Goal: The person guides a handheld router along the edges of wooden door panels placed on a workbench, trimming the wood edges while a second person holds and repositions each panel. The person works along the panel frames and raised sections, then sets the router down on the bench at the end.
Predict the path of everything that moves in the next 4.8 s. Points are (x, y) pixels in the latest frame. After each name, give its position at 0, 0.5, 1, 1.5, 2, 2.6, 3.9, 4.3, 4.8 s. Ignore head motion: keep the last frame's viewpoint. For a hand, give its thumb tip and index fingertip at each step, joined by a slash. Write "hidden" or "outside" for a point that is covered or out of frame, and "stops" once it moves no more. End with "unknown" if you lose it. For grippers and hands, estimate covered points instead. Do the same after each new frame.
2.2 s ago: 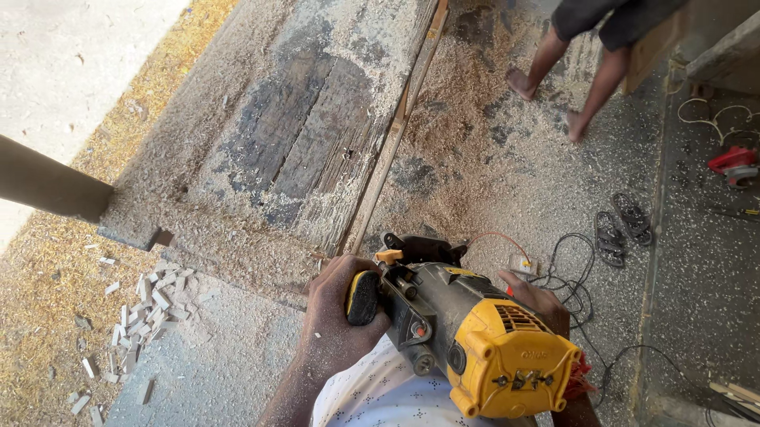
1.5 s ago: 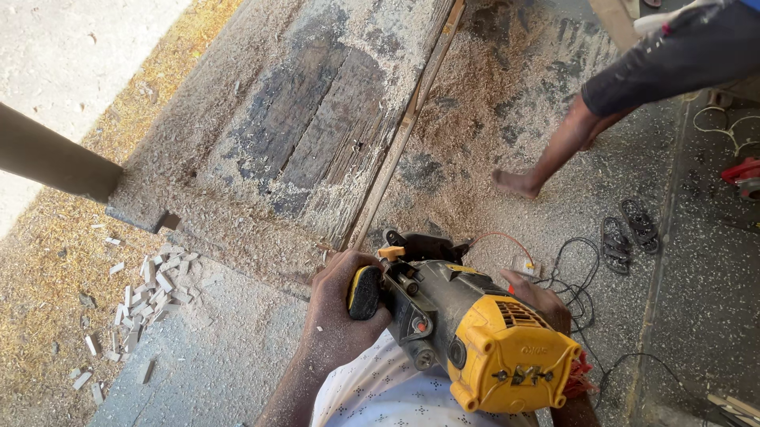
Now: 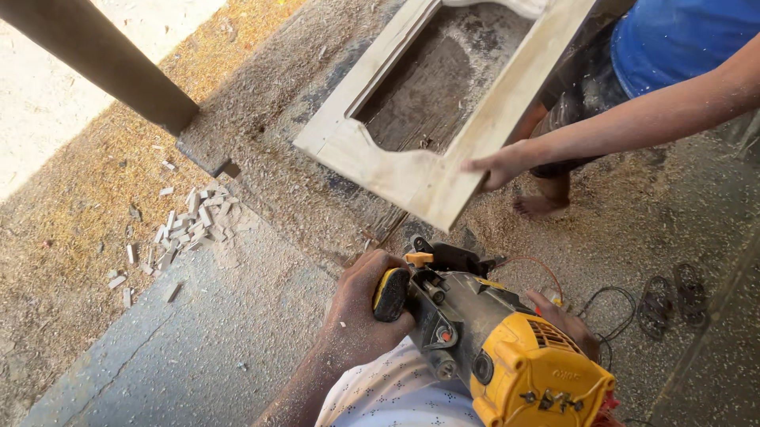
yellow and black handheld router: (493, 337) (441, 276) (415, 155) outside outside outside (507, 42) (512, 52) (459, 115)
left hand: (405, 310)/(403, 272) (353, 242)/(354, 210) (340, 111)/(341, 91) outside outside outside (463, 11)/(456, 11) (471, 14)/(466, 12) (411, 86)/(406, 81)
right hand: (500, 308)/(526, 285) (473, 270)/(497, 247) (450, 167)/(470, 146) (449, 21)/outside (454, 20)/(465, 6) (459, 12)/(469, 3) (524, 73)/(537, 61) (528, 89)/(542, 77) (478, 138)/(488, 128)

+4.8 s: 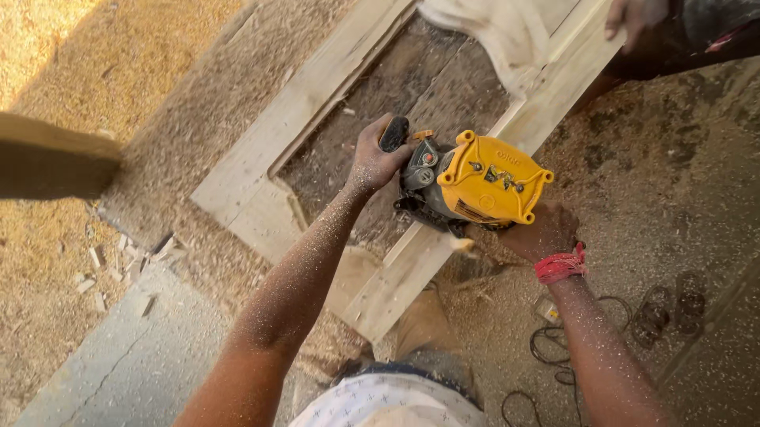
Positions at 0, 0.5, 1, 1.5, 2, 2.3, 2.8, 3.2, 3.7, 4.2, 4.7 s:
yellow and black handheld router: (473, 185) (401, 275) (344, 252) (288, 187) (272, 150) (326, 95) outside outside (416, 154) outside outside
left hand: (410, 147)/(403, 137) (337, 237)/(334, 224) (282, 231)/(279, 218) (225, 178)/(223, 167) (219, 135)/(220, 125) (263, 74)/(265, 68) outside outside (350, 136)/(347, 118) (377, 401)/(377, 354) outside
right hand: (494, 211)/(508, 195) (438, 299)/(459, 282) (389, 268)/(407, 250) (349, 194)/(367, 187) (349, 168)/(363, 153) (388, 125)/(405, 118) (452, 57)/(462, 40) (474, 4)/outside (468, 163)/(485, 150) (462, 386)/(490, 361) (438, 419)/(459, 397)

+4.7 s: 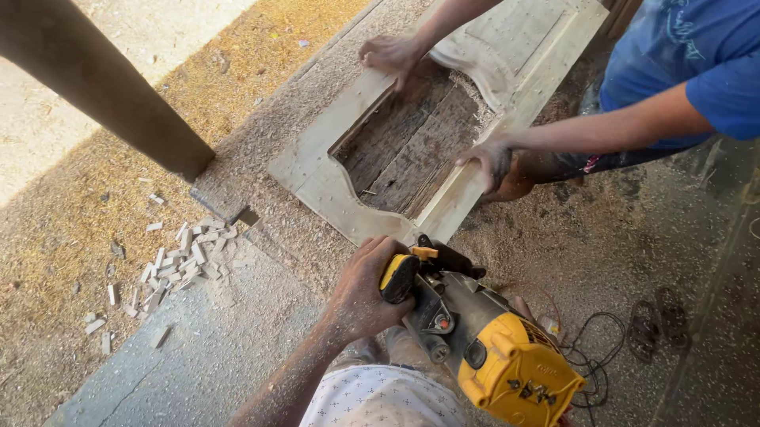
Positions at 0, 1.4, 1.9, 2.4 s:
yellow and black handheld router: (489, 339) (388, 166) (364, 127) (361, 131)
left hand: (406, 298)/(404, 258) (360, 117)/(348, 145) (304, 85)/(305, 120) (285, 275)/(287, 283)
right hand: (475, 321)/(489, 303) (409, 190)/(412, 211) (379, 149)/(378, 164) (438, 125)/(445, 128)

